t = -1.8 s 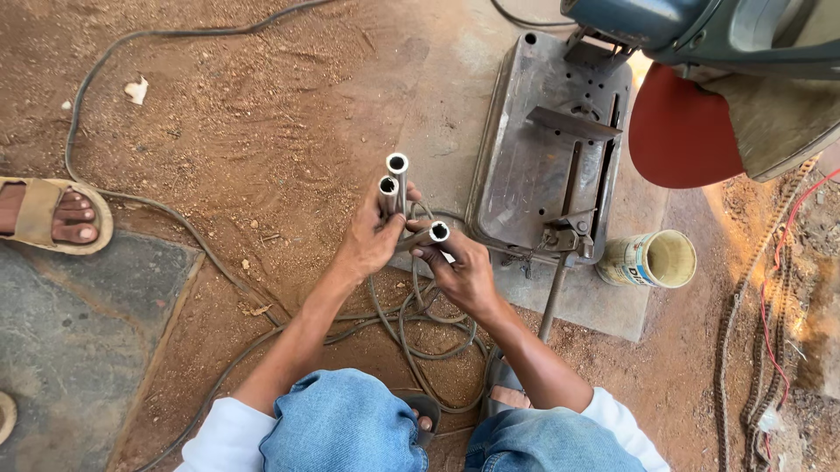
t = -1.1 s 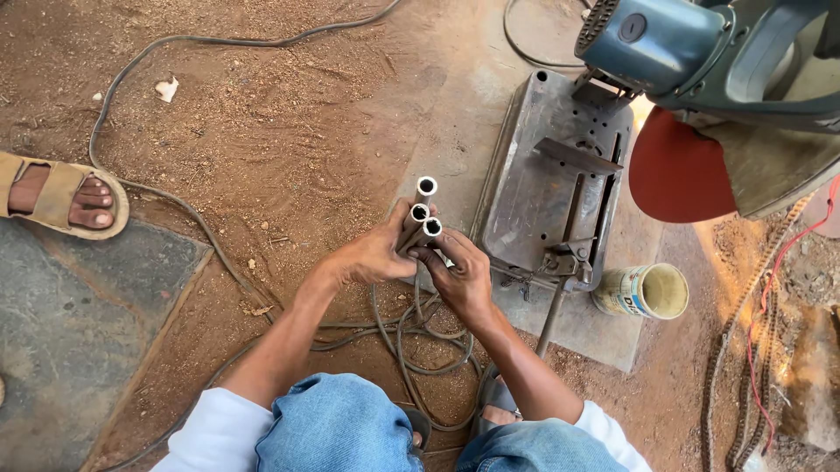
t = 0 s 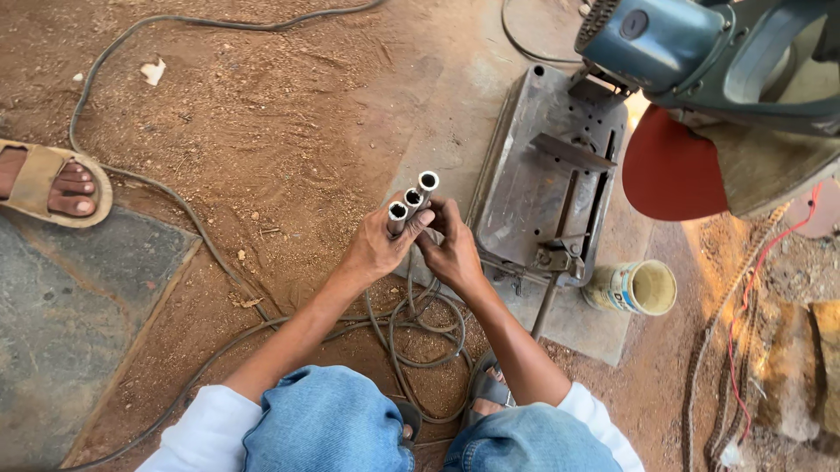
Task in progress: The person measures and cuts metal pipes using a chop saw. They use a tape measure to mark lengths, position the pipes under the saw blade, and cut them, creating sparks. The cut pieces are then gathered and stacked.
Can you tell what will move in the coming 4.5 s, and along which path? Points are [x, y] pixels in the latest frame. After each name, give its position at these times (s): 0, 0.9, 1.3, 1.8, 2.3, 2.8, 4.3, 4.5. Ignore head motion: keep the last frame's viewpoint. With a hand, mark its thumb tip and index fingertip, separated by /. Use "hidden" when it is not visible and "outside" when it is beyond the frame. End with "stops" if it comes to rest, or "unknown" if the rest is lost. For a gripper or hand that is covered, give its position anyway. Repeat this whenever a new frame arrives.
longer shiny steel pipe: [423, 201] [417, 213] [409, 205] [424, 207] [414, 214] [420, 219] [424, 223] [430, 237]
shiny steel pipe: [411, 205] [390, 205] [386, 193] [412, 207] [397, 208] [406, 211] [396, 189] [394, 183]
shiny steel pipe: [396, 222] [380, 225] [374, 205] [390, 218] [380, 220] [386, 220] [380, 199] [380, 196]
left hand: [431, 217]/[426, 204] [416, 222]/[411, 180] [414, 213]/[417, 209] [421, 228]/[423, 210] [412, 234]/[415, 209] [421, 237]/[412, 211] [412, 209]/[406, 201] [414, 205]/[411, 200]
right hand: [415, 229]/[426, 203] [403, 232]/[401, 201] [387, 228]/[386, 204] [400, 236]/[397, 221] [391, 239]/[390, 218] [393, 246]/[398, 228] [400, 237]/[407, 207] [411, 249]/[413, 240]

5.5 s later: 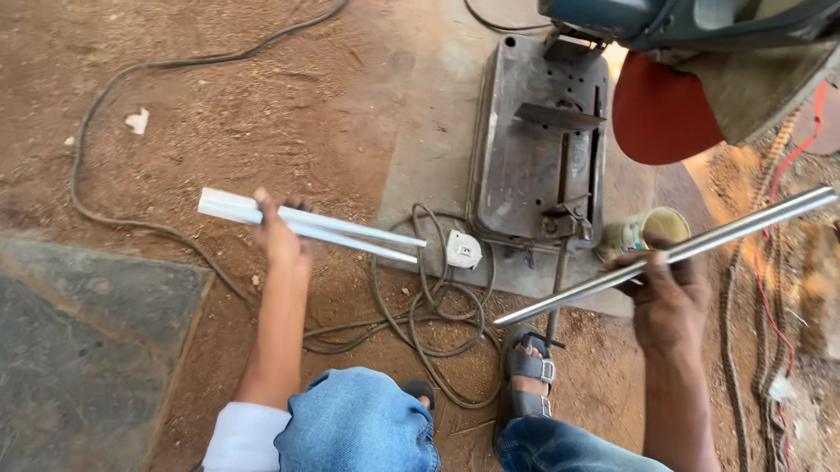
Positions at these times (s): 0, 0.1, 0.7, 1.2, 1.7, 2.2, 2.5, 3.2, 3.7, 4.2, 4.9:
longer shiny steel pipe: [650, 265] [676, 272] [693, 269] [663, 252] [501, 212] [491, 173] [521, 163] [537, 118] stops
shiny steel pipe: [312, 220] [322, 247] [367, 285] [364, 301] [364, 315] stops
shiny steel pipe: [308, 232] [318, 258] [360, 293] [356, 308] [351, 327] stops
white and green tape measure: [462, 249] [462, 249] [462, 249] [462, 249] [462, 249] [462, 249] [462, 249] [454, 262] [509, 287] [543, 284] [423, 150]
left hand: [257, 180]/[281, 192] [262, 215]/[278, 224] [348, 249]/[349, 258] [343, 246]/[322, 268] [419, 260]/[418, 242] [430, 216]/[431, 199] [451, 217]/[454, 205] [443, 292]/[461, 268] [500, 282]/[510, 277] [556, 295]/[528, 279] [416, 168]/[420, 164]
right hand: [660, 250]/[649, 233] [691, 259]/[678, 241] [700, 258]/[693, 239] [641, 251]/[639, 235] [482, 254]/[481, 244] [479, 302]/[475, 283] [475, 315]/[469, 303] [488, 335]/[472, 325] [516, 300]/[505, 299] [556, 293]/[550, 289] [626, 222]/[623, 223]

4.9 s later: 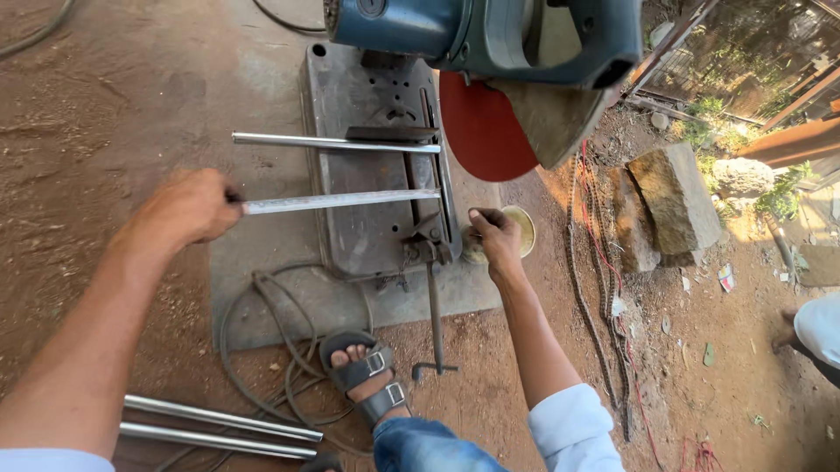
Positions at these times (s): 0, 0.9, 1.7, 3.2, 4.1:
longer shiny steel pipe: [336, 143] [336, 143] [293, 122] [359, 210] [354, 162]
white and green tape measure: [223, 207] [252, 148] [227, 159] [255, 211] [311, 202]
left hand: [234, 212]/[238, 202] [259, 167]/[253, 161] [246, 178]/[245, 161] [257, 232]/[255, 235] [318, 220]/[310, 216]
right hand: [473, 210]/[472, 209] [427, 165]/[433, 173] [379, 165]/[382, 166] [453, 197]/[460, 189] [472, 186]/[477, 182]

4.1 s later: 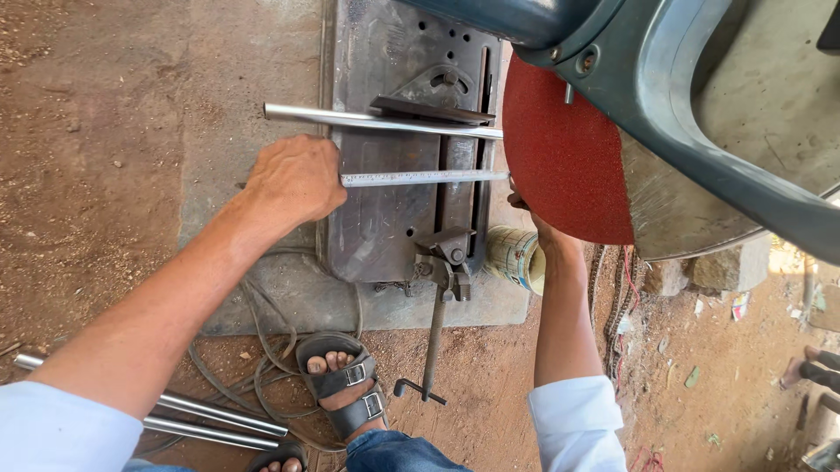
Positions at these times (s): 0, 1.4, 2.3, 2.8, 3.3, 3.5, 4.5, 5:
longer shiny steel pipe: [383, 123] [372, 121] [389, 151] stops
white and green tape measure: [319, 180] [216, 93] [258, 135] [265, 138] [272, 143] [277, 145] stops
left hand: [327, 188]/[318, 179] [225, 112]/[228, 102] [269, 144]/[278, 133] [278, 147]/[277, 140] [298, 146]/[301, 136] [307, 147]/[308, 137] [304, 155]/[305, 142] [313, 156]/[307, 138]
right hand: [518, 177]/[525, 171] [505, 141]/[518, 141] [538, 157]/[541, 152] [522, 268]/[532, 261] [331, 155]/[330, 142] [335, 158]/[334, 142] [340, 166]/[335, 156] [336, 159]/[334, 149]

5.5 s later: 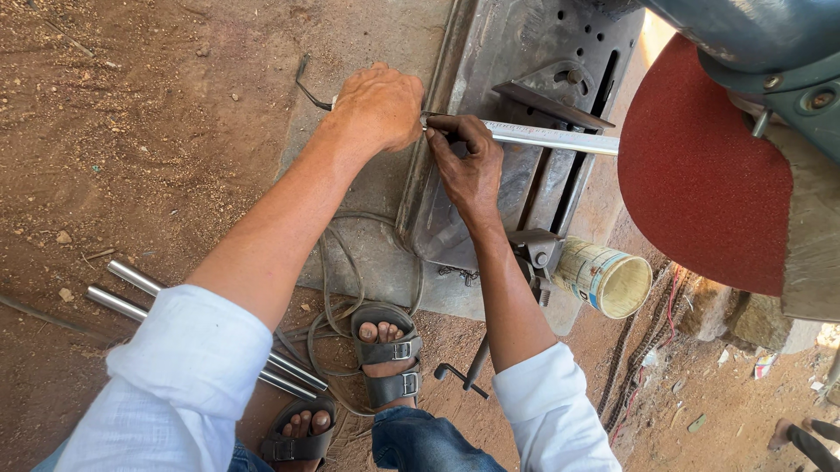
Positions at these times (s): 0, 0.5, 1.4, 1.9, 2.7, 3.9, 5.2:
white and green tape measure: [378, 108] [390, 115] [382, 107] [369, 219] [365, 340] [296, 63] [352, 172]
small thin marking stick: [428, 127] [442, 209] [443, 209] hidden hidden hidden hidden
left hand: [409, 124]/[405, 105] [392, 119]/[396, 114] [376, 119]/[393, 110] [399, 207]/[392, 194] [264, 274]/[273, 272] [303, 76]/[304, 65] [319, 165]/[316, 134]
right hand: [431, 132]/[432, 121] [440, 213]/[439, 205] [442, 212]/[442, 204] [450, 273]/[441, 263] [337, 304]/[340, 302] [495, 128]/[477, 135] [471, 132]/[471, 106]

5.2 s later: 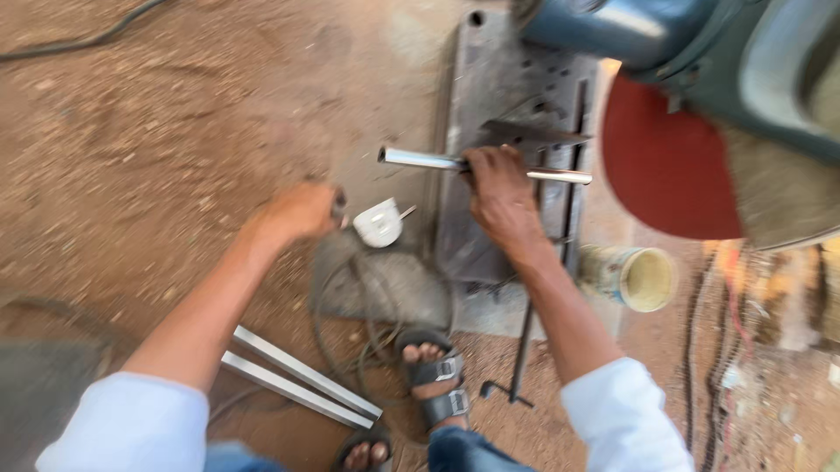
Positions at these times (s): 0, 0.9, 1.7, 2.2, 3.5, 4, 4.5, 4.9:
longer shiny steel pipe: [483, 167] [702, 459] [414, 319] [349, 334] [340, 333] [347, 354] [347, 349] [353, 339]
shiny steel pipe: [302, 371] [302, 371] [286, 326] [324, 337] [325, 337] [335, 349] stops
left hand: [351, 223]/[347, 199] [373, 195]/[354, 213] [303, 305]/[302, 316] [325, 308]/[338, 300] [334, 307]/[343, 305] [329, 303]/[341, 308] [334, 299]/[338, 305] [326, 297]/[338, 296]
right hand: [472, 175]/[467, 154] [672, 406]/[673, 382] [428, 310]/[427, 286] [363, 320]/[364, 301] [363, 321]/[361, 307] [354, 320]/[355, 303] [360, 320]/[360, 312] [364, 313]/[362, 302]

